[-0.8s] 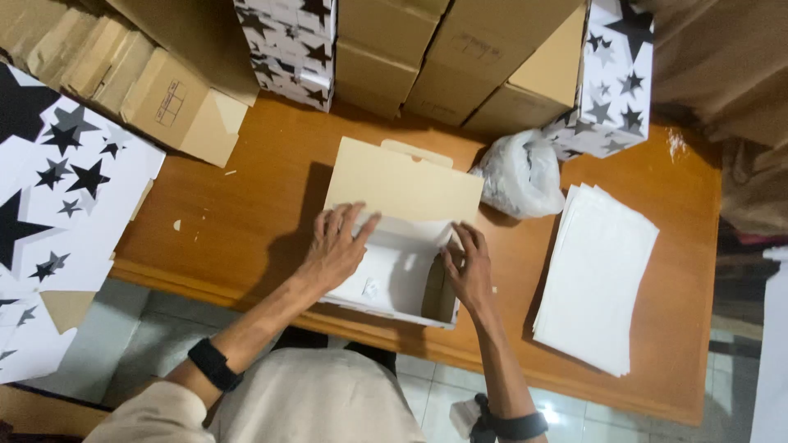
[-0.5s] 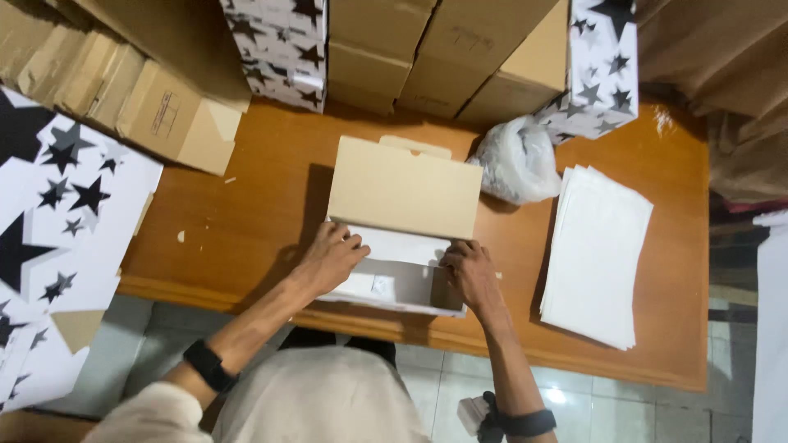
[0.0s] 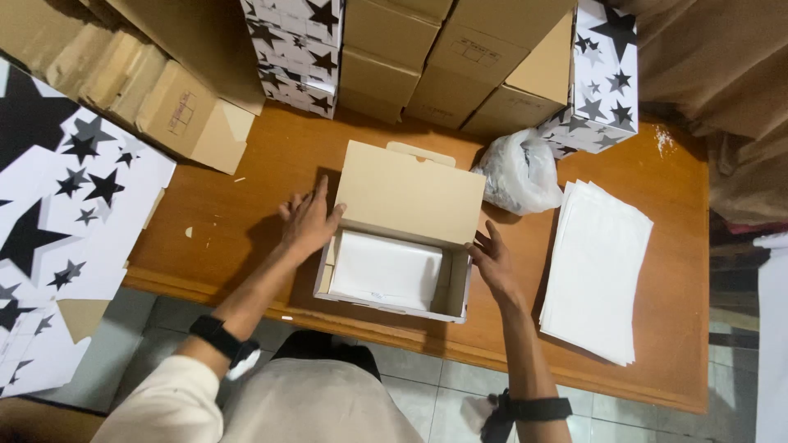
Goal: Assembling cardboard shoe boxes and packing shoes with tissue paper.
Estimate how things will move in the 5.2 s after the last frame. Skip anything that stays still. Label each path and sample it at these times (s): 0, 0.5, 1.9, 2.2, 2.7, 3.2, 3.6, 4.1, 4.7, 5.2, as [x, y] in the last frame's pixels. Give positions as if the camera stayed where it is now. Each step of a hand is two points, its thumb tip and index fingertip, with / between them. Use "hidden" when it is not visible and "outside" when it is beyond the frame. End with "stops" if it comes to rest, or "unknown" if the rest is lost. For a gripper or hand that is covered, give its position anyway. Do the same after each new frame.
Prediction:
star-patterned cardboard shoe box: [396, 256] [389, 267] [392, 262] [398, 263] [405, 257] [408, 248] [413, 242] stops
left hand: [343, 204]/[323, 172] [313, 229]/[319, 200] [327, 279]/[317, 247] [339, 292]/[325, 240] [371, 282]/[343, 235] [375, 272]/[349, 231] [379, 268]/[351, 229] [380, 267]/[353, 231] [382, 274]/[350, 231] [381, 274]/[351, 231]
right hand: [470, 241]/[489, 220] [479, 271]/[475, 239] [416, 320]/[441, 290] [424, 304]/[447, 296] [429, 296]/[453, 291] [435, 294]/[456, 282] [439, 289]/[458, 281] [440, 290]/[445, 282] [414, 290]/[411, 278] [418, 290]/[409, 277]

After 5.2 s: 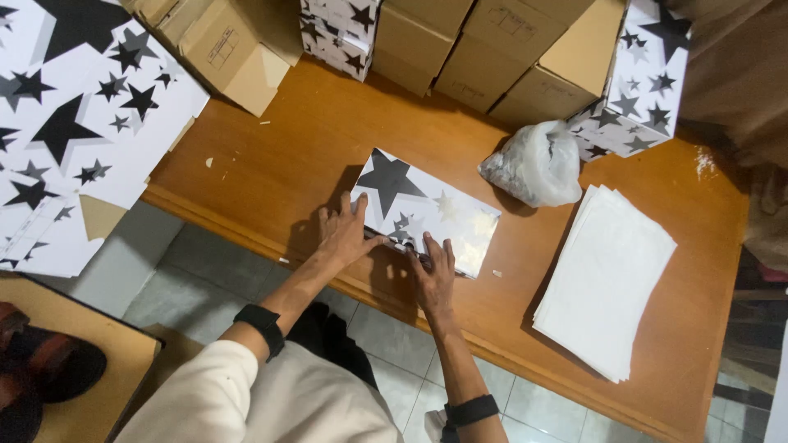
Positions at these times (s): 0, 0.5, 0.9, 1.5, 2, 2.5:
star-patterned cardboard shoe box: [426, 213] [428, 210] [424, 208] [422, 210] [422, 196] [537, 193]
left hand: [385, 238]/[363, 192] [387, 239]/[363, 191] [395, 249]/[360, 192] [381, 252]/[351, 233] [398, 238]/[379, 213] [453, 271]/[455, 201]
right hand: [419, 259]/[411, 244] [412, 258]/[414, 244] [415, 244]/[422, 236] [475, 215]/[502, 192] [445, 245]/[455, 240] [506, 285]/[519, 264]

